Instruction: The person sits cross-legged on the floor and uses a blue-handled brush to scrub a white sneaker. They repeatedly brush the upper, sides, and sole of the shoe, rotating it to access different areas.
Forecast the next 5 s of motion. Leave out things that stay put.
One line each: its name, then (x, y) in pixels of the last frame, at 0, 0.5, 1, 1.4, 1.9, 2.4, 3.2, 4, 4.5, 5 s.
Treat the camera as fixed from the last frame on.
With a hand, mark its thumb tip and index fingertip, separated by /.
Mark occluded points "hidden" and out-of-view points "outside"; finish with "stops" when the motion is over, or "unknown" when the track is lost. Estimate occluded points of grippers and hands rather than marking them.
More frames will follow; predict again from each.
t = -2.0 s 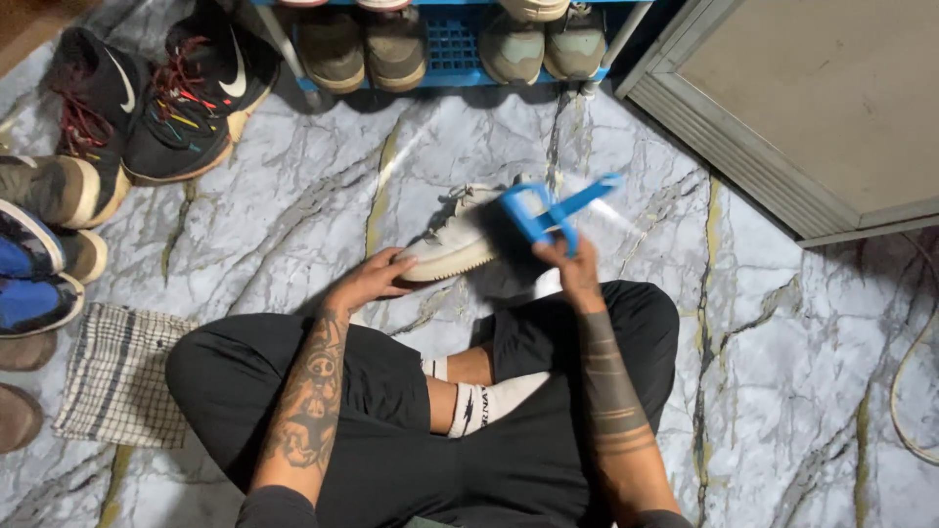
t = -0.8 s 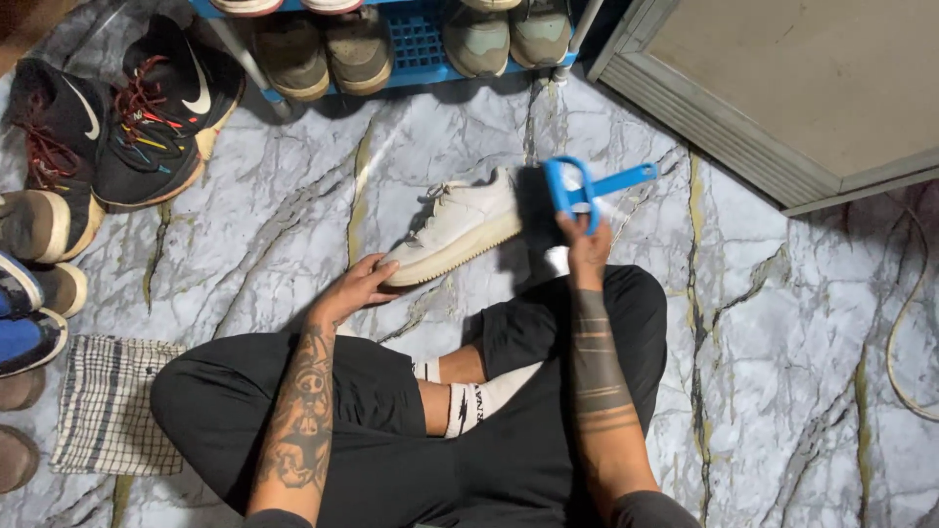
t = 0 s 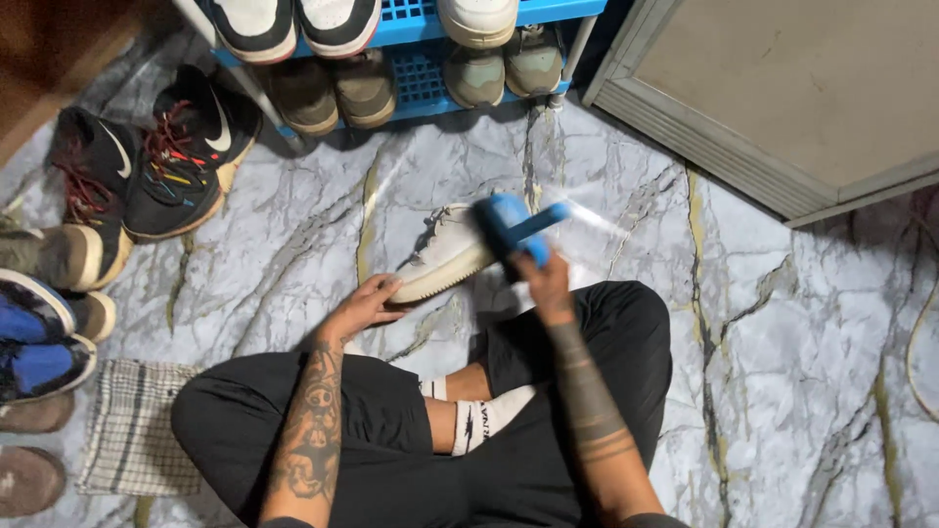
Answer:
white sneaker: (458, 249) (462, 249) (462, 245) (473, 227) (469, 227) (468, 239) (460, 248) (468, 233) (473, 225) (456, 252)
blue-handled brush with black bristles: (514, 233) (544, 220) (549, 217) (470, 253) (459, 262) (442, 280) (564, 219) (454, 274) (467, 264) (509, 243)
right hand: (515, 263)/(519, 260) (534, 249)/(541, 248) (532, 246)/(545, 251) (478, 281)/(485, 276) (467, 286)/(477, 282) (465, 301)/(469, 293) (544, 247)/(555, 244) (468, 299)/(479, 296) (477, 285)/(493, 285) (507, 278)/(522, 275)

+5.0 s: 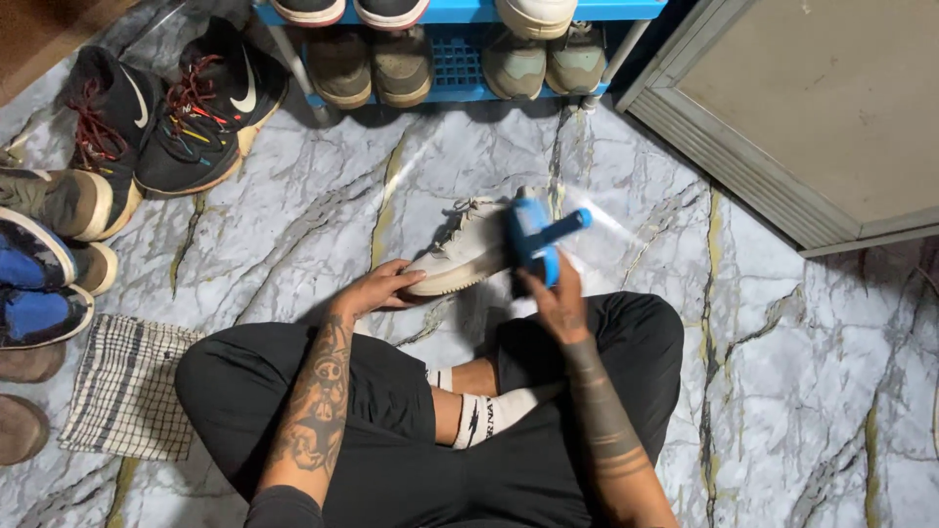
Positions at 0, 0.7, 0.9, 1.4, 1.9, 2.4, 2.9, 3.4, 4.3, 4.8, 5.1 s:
white sneaker: (474, 245) (470, 261) (462, 262) (476, 253) (478, 249) (480, 247) (482, 250) (484, 256) (485, 256) (478, 250) (471, 246)
blue-handled brush with black bristles: (531, 242) (542, 230) (513, 246) (567, 223) (584, 231) (588, 233) (601, 229) (592, 214) (598, 215) (578, 222) (563, 230)
left hand: (426, 273)/(418, 265) (432, 289)/(423, 273) (433, 287)/(424, 273) (432, 281)/(423, 271) (428, 276)/(421, 267) (423, 275)/(420, 268) (424, 282)/(419, 269) (429, 292)/(421, 271) (431, 294)/(421, 273) (432, 284)/(419, 268) (428, 276)/(417, 264)
right hand: (525, 277)/(540, 276) (540, 252)/(558, 255) (526, 266)/(545, 263) (562, 248)/(577, 254) (573, 253)/(588, 260) (583, 252)/(597, 262) (593, 242)/(611, 256) (587, 229)/(602, 241) (590, 231)/(603, 242) (582, 242)/(599, 249) (566, 254)/(588, 258)

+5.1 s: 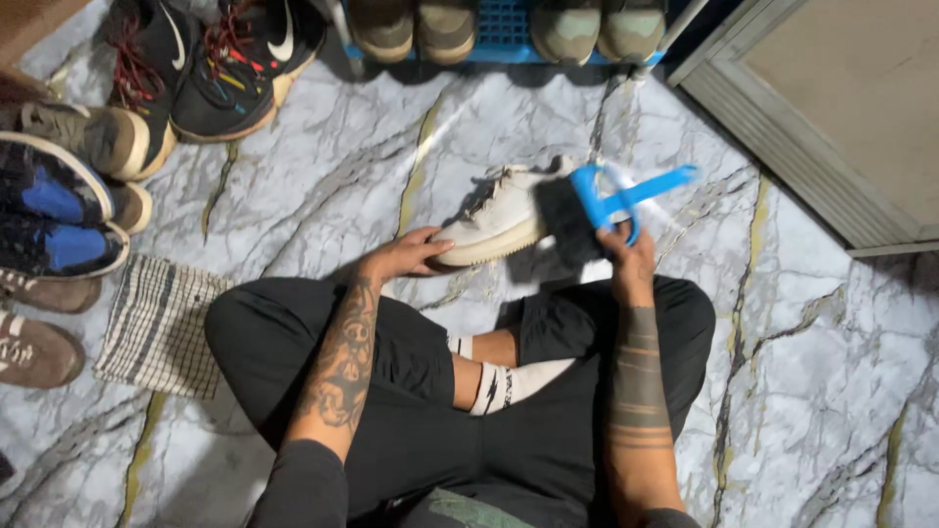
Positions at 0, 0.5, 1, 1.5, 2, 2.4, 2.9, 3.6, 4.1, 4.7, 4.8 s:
white sneaker: (502, 216) (508, 216) (505, 213) (525, 200) (528, 194) (502, 216) (496, 215) (490, 223) (497, 226) (508, 218) (507, 217)
blue-handled brush with black bristles: (600, 207) (612, 205) (554, 228) (506, 240) (520, 232) (573, 214) (564, 217) (546, 205) (561, 209) (636, 205) (597, 209)
right hand: (600, 232)/(622, 238) (597, 230)/(620, 237) (559, 253)/(583, 256) (526, 258)/(545, 258) (534, 255)/(556, 254) (571, 243)/(590, 246) (566, 244)/(583, 250) (543, 233)/(560, 236) (561, 231)/(572, 234) (618, 216)/(630, 223) (592, 233)/(606, 236)

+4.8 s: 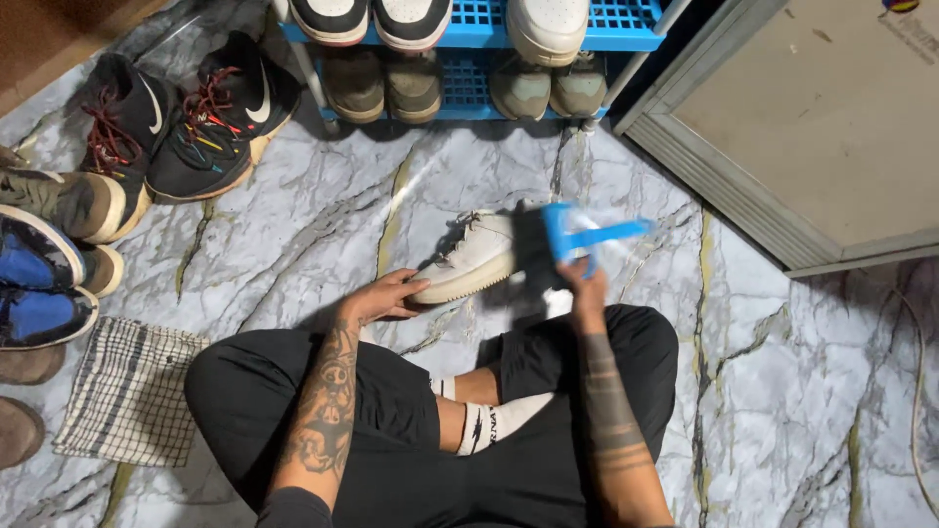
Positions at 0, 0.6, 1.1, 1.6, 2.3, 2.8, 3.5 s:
white sneaker: (480, 255) (489, 235) (489, 235) (494, 237) (482, 286) (488, 310) (525, 295)
blue-handled brush with black bristles: (562, 243) (485, 268) (489, 258) (495, 254) (549, 244) (577, 257) (653, 248)
left hand: (427, 282)/(420, 276) (428, 281)/(420, 270) (421, 270)/(416, 264) (428, 278)/(424, 263) (452, 318)/(440, 290) (493, 250)/(509, 245) (551, 247)/(563, 261)
right hand: (560, 265)/(572, 268) (500, 285)/(517, 281) (499, 280)/(517, 277) (506, 279)/(523, 280) (547, 253)/(557, 259) (580, 266)/(593, 266) (657, 264)/(673, 273)

